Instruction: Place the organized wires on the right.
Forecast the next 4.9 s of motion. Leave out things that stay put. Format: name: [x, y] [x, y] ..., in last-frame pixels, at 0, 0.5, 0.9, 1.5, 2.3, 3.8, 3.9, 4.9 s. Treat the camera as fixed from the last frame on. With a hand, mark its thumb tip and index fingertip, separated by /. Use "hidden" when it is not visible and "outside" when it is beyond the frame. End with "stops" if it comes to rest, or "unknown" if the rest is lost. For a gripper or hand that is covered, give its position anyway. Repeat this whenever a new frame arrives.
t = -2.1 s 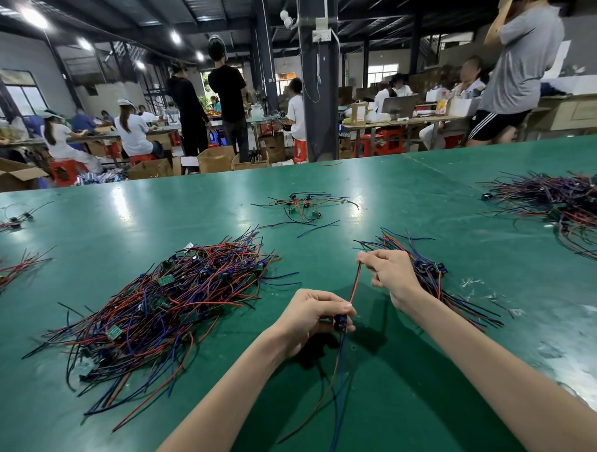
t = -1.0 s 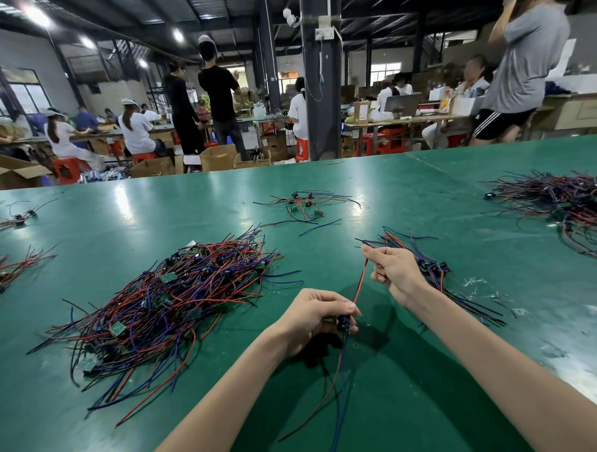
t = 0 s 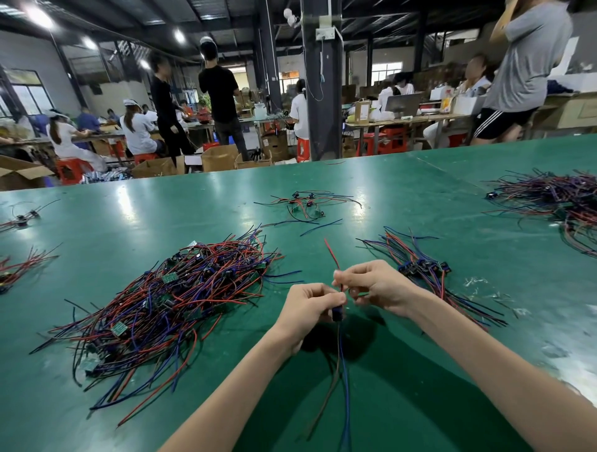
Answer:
small circuit board with red, black and blue wires: [338, 314] [346, 321] [347, 323] [347, 324] [310, 288] [321, 281] [318, 275] [314, 276]
left hand: [344, 299]/[343, 305] [355, 308]/[355, 313] [356, 310]/[358, 315] [358, 311]/[361, 316] [310, 268]/[314, 271] [326, 277]/[329, 278] [323, 280]/[324, 271] [321, 282]/[325, 288]
right hand: [332, 276]/[335, 286] [356, 260]/[360, 261] [353, 257]/[362, 259] [354, 254]/[365, 259] [312, 302]/[315, 306] [319, 284]/[313, 287] [318, 287]/[312, 288] [316, 298]/[314, 305]

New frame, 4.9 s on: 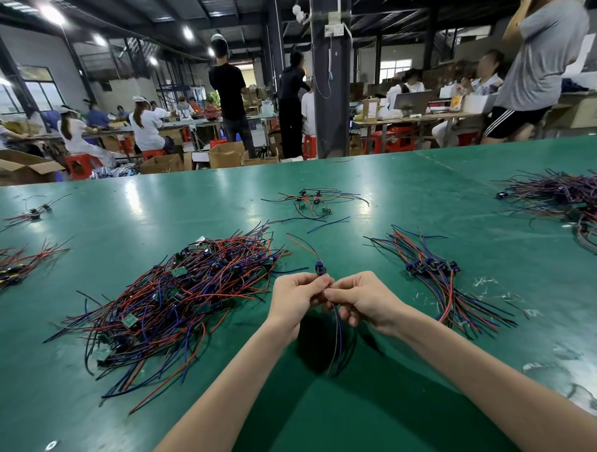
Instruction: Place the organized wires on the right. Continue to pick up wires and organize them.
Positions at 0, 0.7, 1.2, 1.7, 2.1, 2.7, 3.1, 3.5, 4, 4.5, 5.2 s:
small circuit board with red, black and blue wires: [322, 272] [304, 265] [303, 263] [300, 262] [328, 265] [308, 261] [333, 270] [376, 225] [433, 268] hidden hidden
left hand: [329, 279]/[332, 285] [312, 272]/[315, 275] [309, 269]/[312, 274] [308, 267]/[312, 273] [337, 270]/[340, 280] [316, 267]/[320, 272] [340, 275]/[345, 283] [339, 272]/[345, 276] [330, 273]/[345, 278] [347, 287]/[359, 293] [189, 299]/[189, 291]
right hand: [323, 294]/[322, 301] [304, 321]/[310, 327] [309, 322]/[304, 325] [317, 328]/[310, 322] [328, 289]/[328, 299] [315, 341]/[322, 344] [334, 284]/[336, 302] [375, 238]/[372, 245] [439, 276]/[445, 283] [433, 255]/[441, 254] [374, 291]/[360, 286]

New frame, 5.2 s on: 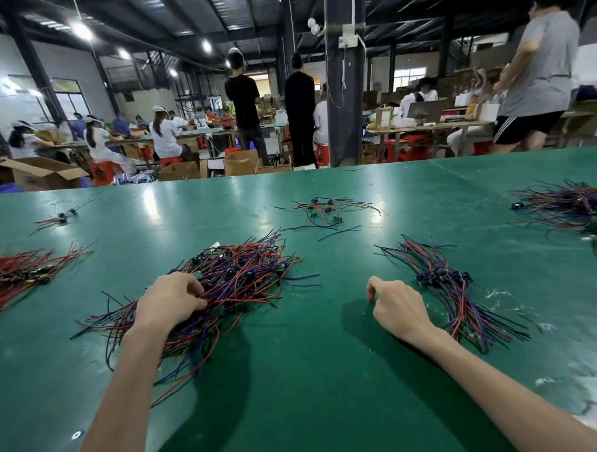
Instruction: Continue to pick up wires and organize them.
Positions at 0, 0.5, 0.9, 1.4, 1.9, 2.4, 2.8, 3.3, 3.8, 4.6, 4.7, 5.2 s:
small circuit board with red, black and blue wires: hidden hidden [261, 220] [354, 284] [356, 292] [361, 297] [358, 293] [363, 301] [359, 313] [368, 334] stops
left hand: [204, 302]/[204, 294] [196, 252]/[202, 249] [249, 212]/[258, 206] [347, 279]/[348, 270] [362, 303]/[361, 296] [361, 300]/[358, 293] [367, 301]/[361, 291] [369, 313]/[368, 297] [364, 302]/[369, 302] [373, 322]/[380, 324] [376, 325]/[384, 326] [379, 324]/[384, 326]
right hand: [384, 300]/[371, 294] [385, 298]/[372, 295] [370, 294]/[362, 293] [358, 277]/[352, 281] [360, 282]/[356, 279] [360, 281]/[359, 279] [361, 277]/[360, 277] [359, 283]/[357, 284] [355, 290]/[352, 291] [359, 281]/[367, 281] [363, 277]/[372, 278] [374, 264]/[376, 271]

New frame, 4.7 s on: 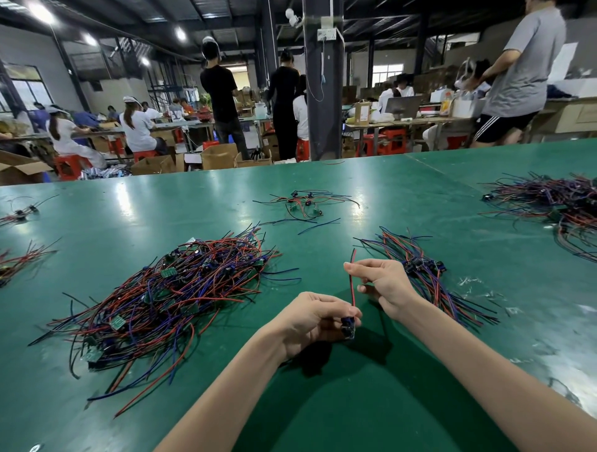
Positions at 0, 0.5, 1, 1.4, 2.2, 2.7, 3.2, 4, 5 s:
small circuit board with red, black and blue wires: [348, 326] [347, 327] [334, 310] [345, 329] [354, 323] [313, 281] [311, 283] [319, 274] [316, 276]
left hand: [354, 316]/[361, 317] [356, 315]/[361, 317] [342, 300]/[346, 300] [355, 316]/[353, 320] [363, 310]/[363, 313] [313, 267]/[311, 271] [310, 268]/[311, 269] [331, 271]/[334, 275] [325, 285]/[326, 294]
right hand: [342, 269]/[350, 270] [352, 256]/[354, 263] [330, 287]/[327, 288] [331, 283]/[336, 282] [376, 250]/[381, 253] [311, 297]/[312, 302] [315, 294]/[313, 303] [324, 288]/[317, 295] [318, 299]/[312, 308]

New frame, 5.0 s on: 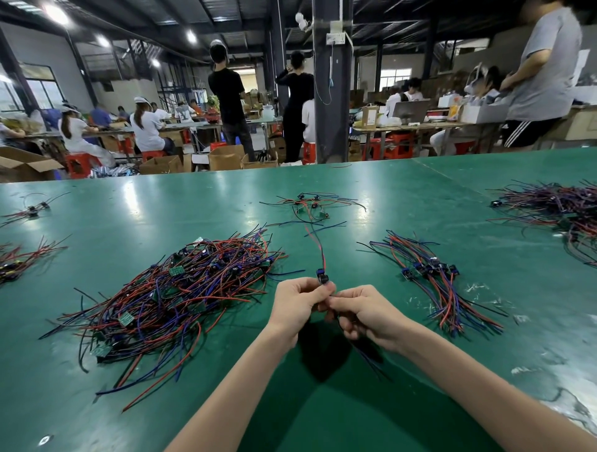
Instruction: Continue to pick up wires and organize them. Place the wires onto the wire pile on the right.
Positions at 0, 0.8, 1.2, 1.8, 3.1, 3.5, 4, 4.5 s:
small circuit board with red, black and blue wires: [323, 278] [293, 267] [291, 269] [318, 270] [325, 272] [414, 228] [429, 266] hidden
left hand: [332, 287]/[332, 296] [302, 269]/[302, 277] [300, 270]/[300, 279] [330, 278]/[331, 287] [336, 282]/[337, 284] [332, 283]/[342, 282] [334, 292]/[346, 290] [237, 273]/[263, 255]
right hand: [325, 301]/[319, 310] [307, 324]/[306, 336] [305, 323]/[306, 334] [321, 296]/[327, 309] [332, 289]/[333, 298] [412, 245]/[410, 251] [439, 279]/[449, 280] [357, 284]/[362, 288]

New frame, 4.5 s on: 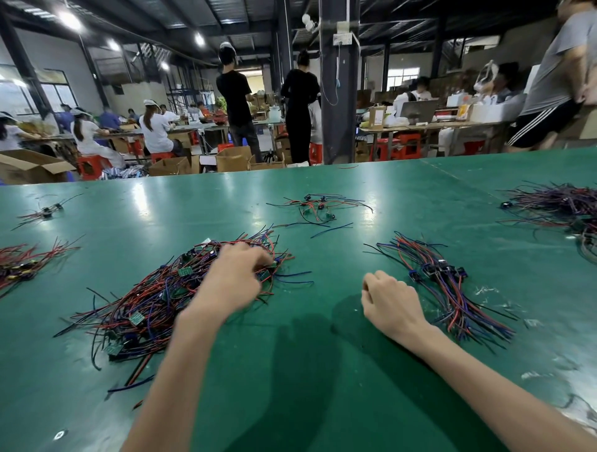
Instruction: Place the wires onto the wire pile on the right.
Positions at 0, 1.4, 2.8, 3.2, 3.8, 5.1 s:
small circuit board with red, black and blue wires: hidden [331, 291] [358, 296] [355, 309] [340, 307] [352, 312]
left hand: [244, 274]/[270, 256] [331, 283]/[333, 279] [358, 316]/[356, 304] [346, 281]/[346, 292] [337, 282]/[338, 282] [321, 267]/[319, 272]
right hand: [364, 286]/[369, 290] [345, 287]/[338, 286] [352, 282]/[363, 271] [343, 298]/[344, 293] [331, 295]/[339, 295] [333, 301]/[339, 312]

